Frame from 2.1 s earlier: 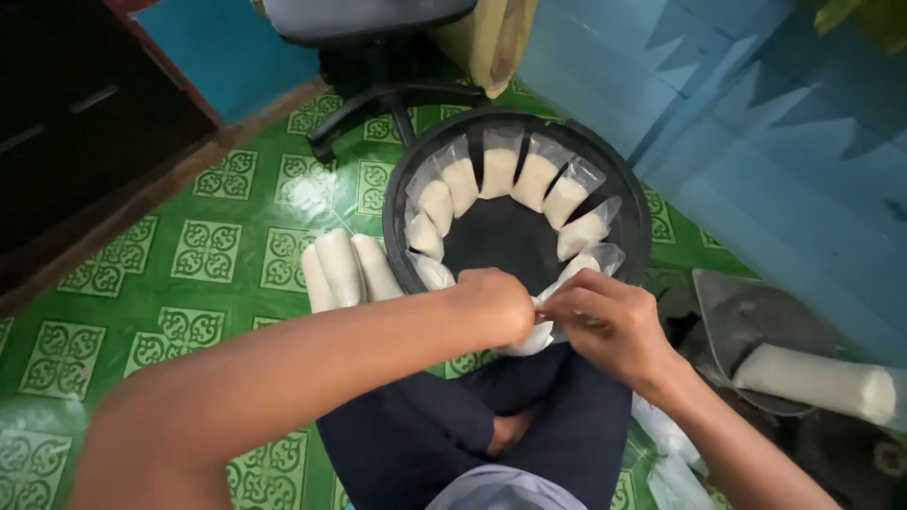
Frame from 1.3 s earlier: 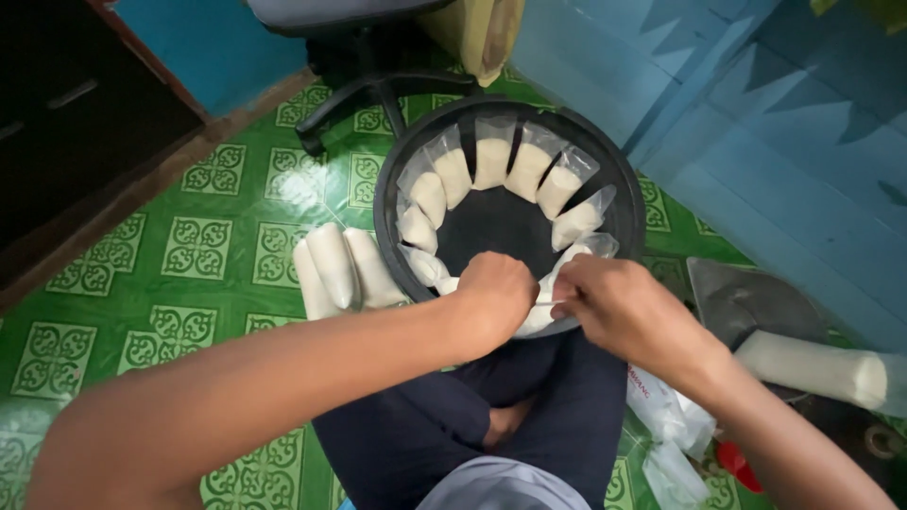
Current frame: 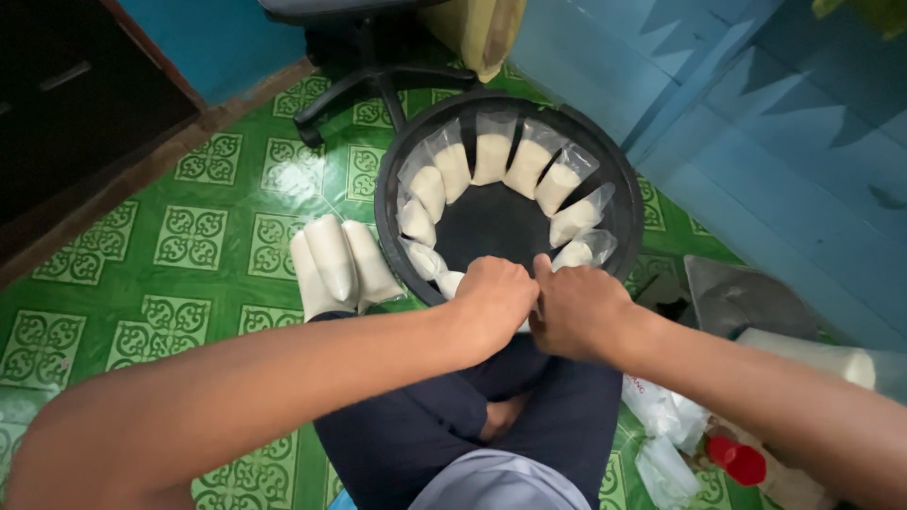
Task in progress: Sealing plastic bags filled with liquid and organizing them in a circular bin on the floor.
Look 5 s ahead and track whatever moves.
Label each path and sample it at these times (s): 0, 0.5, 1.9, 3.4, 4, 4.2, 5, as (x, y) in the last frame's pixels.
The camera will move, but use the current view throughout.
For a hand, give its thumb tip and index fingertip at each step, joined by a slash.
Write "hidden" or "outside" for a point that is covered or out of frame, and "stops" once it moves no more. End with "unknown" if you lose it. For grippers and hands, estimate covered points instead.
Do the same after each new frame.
clear plastic bag with white filling: (526, 326) (528, 321) (518, 311) (516, 344) (511, 338) (507, 342) (514, 339)
left hand: (510, 304)/(502, 310) (510, 299)/(503, 305) (502, 300)/(484, 310) (505, 331)/(495, 324) (499, 319)/(494, 327) (492, 317)/(488, 323) (503, 317)/(487, 322)
right hand: (535, 322)/(553, 290) (542, 301)/(553, 308) (551, 320)/(550, 307) (546, 321)/(551, 330) (530, 328)/(547, 325) (511, 330)/(541, 324) (519, 327)/(550, 324)

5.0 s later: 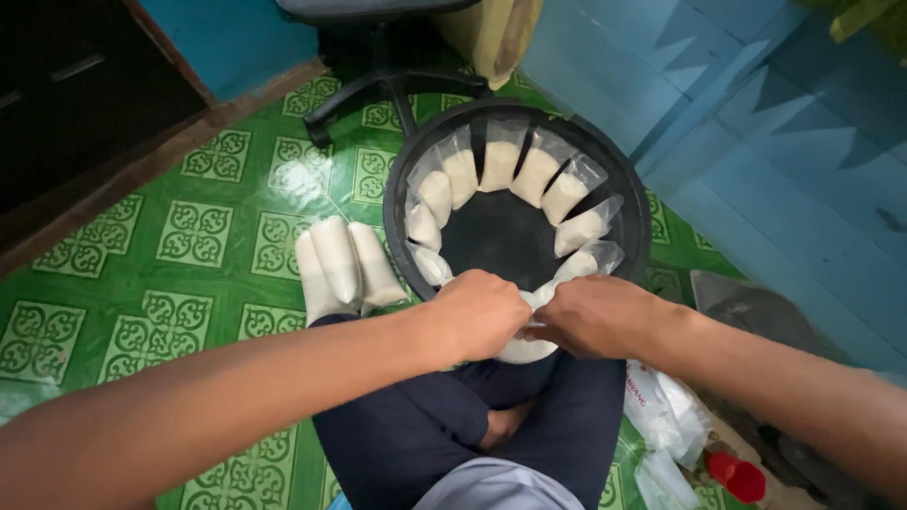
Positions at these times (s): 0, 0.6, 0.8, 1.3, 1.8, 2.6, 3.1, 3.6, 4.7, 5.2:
clear plastic bag with white filling: (524, 347) (524, 356) (527, 356) (526, 366) (546, 399) (534, 359) (591, 388) (718, 454) (521, 358) (589, 310)
left hand: (514, 325)/(498, 329) (502, 330)/(497, 339) (499, 334)/(493, 342) (524, 350)/(492, 361) (548, 359)/(525, 403) (561, 344)/(545, 348) (735, 363)/(722, 384) (601, 481)/(586, 490) (535, 332)/(518, 353) (603, 284)/(565, 284)
right hand: (531, 336)/(561, 333) (542, 340)/(567, 339) (550, 341)/(560, 339) (552, 363)/(591, 376) (564, 360)/(611, 391) (585, 378)/(587, 385) unknown

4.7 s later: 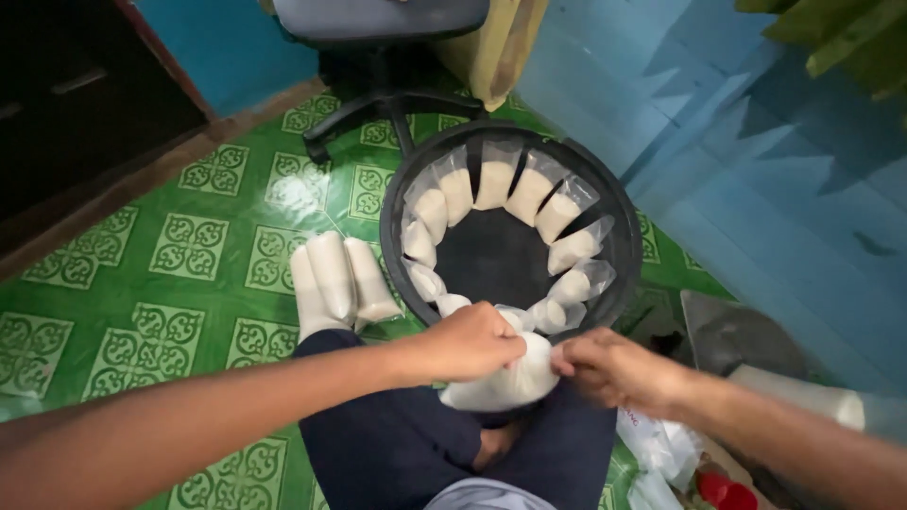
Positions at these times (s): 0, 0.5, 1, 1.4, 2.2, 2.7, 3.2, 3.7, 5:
clear plastic bag with white filling: (507, 377) (573, 330) (708, 451) (553, 396) (509, 333) (510, 345) (510, 340) (513, 343) (514, 349)
left hand: (521, 351)/(504, 371) (586, 304)/(549, 304) (675, 486)/(617, 474) (542, 434)/(524, 427) (494, 314)/(498, 330) (511, 334)/(509, 331) (509, 314)/(500, 294) (518, 318)/(516, 321) (509, 326)/(517, 308)
right hand: (557, 355)/(572, 379) (575, 348)/(584, 358) unknown

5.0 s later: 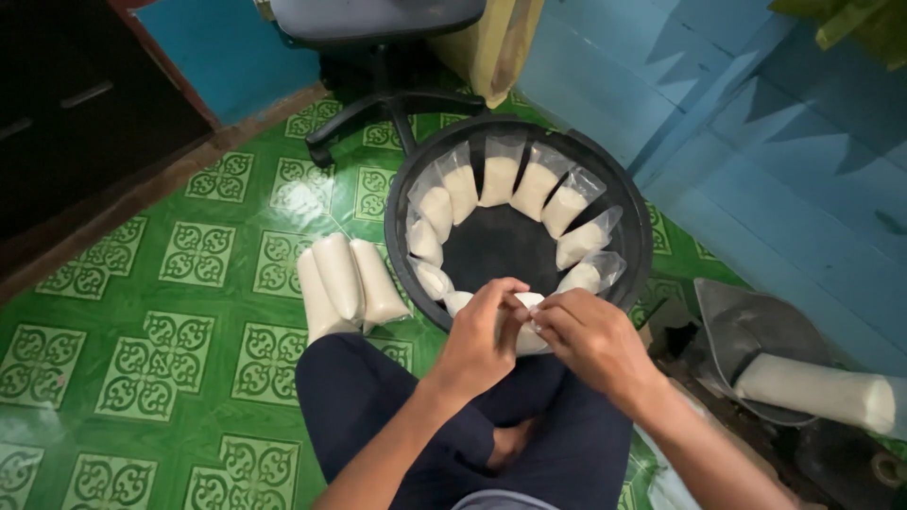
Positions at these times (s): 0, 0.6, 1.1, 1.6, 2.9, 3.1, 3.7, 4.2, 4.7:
left hand: (521, 313)/(529, 294) (535, 302)/(535, 297) (532, 301)/(529, 303) (524, 300)/(518, 302) (523, 303)/(537, 295) (519, 299)/(534, 302) (529, 302)/(531, 311) (521, 289)/(526, 303) (501, 279)/(508, 303)
right hand: (536, 321)/(541, 320) (536, 305)/(536, 316) (535, 302)/(536, 311) (534, 310)/(536, 319) (552, 316)/(539, 313) (535, 324)/(538, 320) (544, 326)/(548, 320) stops

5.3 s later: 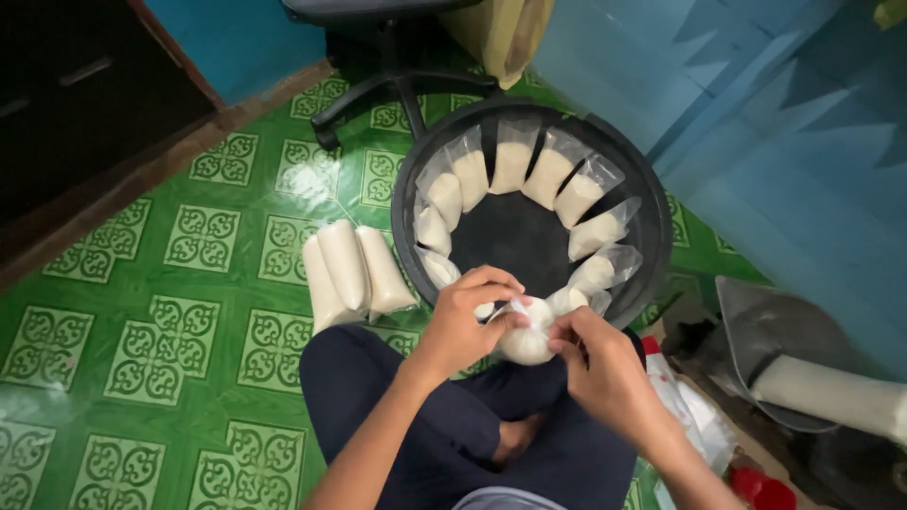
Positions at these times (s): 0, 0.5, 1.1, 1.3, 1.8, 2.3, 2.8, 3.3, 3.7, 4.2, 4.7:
left hand: (530, 316)/(532, 304) (515, 319)/(526, 324) (516, 309)/(528, 320) (519, 305)/(530, 316) (531, 312)/(529, 312) (512, 312)/(517, 320) (502, 300)/(513, 326) (497, 287)/(499, 307) (521, 303)/(515, 324) (517, 300)/(523, 304) (534, 308)/(536, 318)
right hand: (559, 345)/(557, 342) (564, 351)/(535, 342) (568, 345)/(535, 334) (569, 344)/(536, 332) (564, 329)/(544, 316) (551, 328)/(549, 329) (549, 321)/(528, 329) (545, 321)/(537, 336) (553, 323)/(558, 329) (549, 319)/(540, 331) (550, 329)/(539, 324)

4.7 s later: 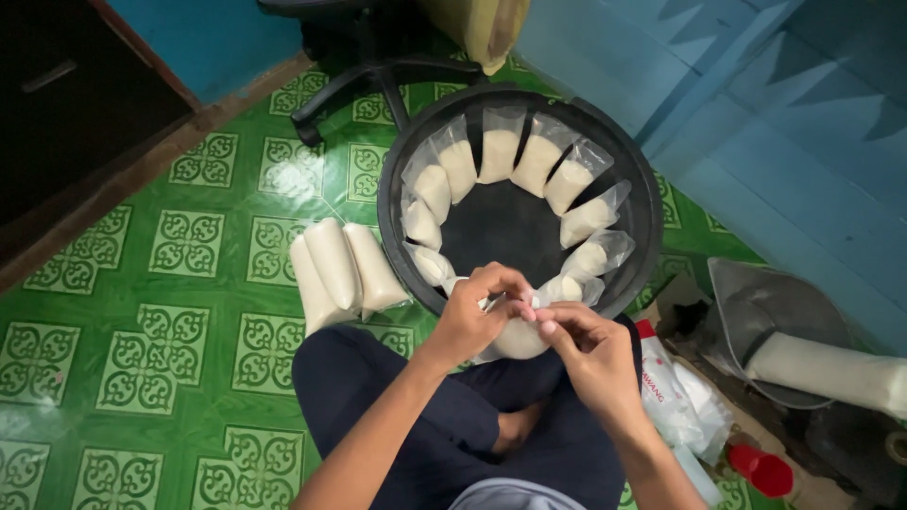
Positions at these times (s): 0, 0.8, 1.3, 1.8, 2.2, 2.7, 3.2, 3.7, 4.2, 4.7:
clear plastic bag with white filling: (519, 336) (528, 341) (529, 336) (529, 336) (526, 332) (526, 334) (528, 331) (526, 325) (533, 334) (539, 349)
left hand: (526, 302)/(528, 312) (546, 321)/(532, 304) (533, 314)/(527, 292) (540, 327)/(532, 300) (537, 320)/(549, 299) (537, 310)/(531, 315) (513, 291)/(516, 302) (525, 311)/(522, 278) (549, 355)/(509, 302) (577, 387)/(506, 316)
right hand: (543, 322)/(532, 317) (541, 310)/(538, 304) (551, 311)/(543, 319) (547, 328)/(549, 324) (542, 328)/(551, 330) (558, 313)/(550, 320) (573, 338)/(551, 342) (563, 333)/(559, 336) (550, 379)/(526, 395) (616, 367)/(537, 309)

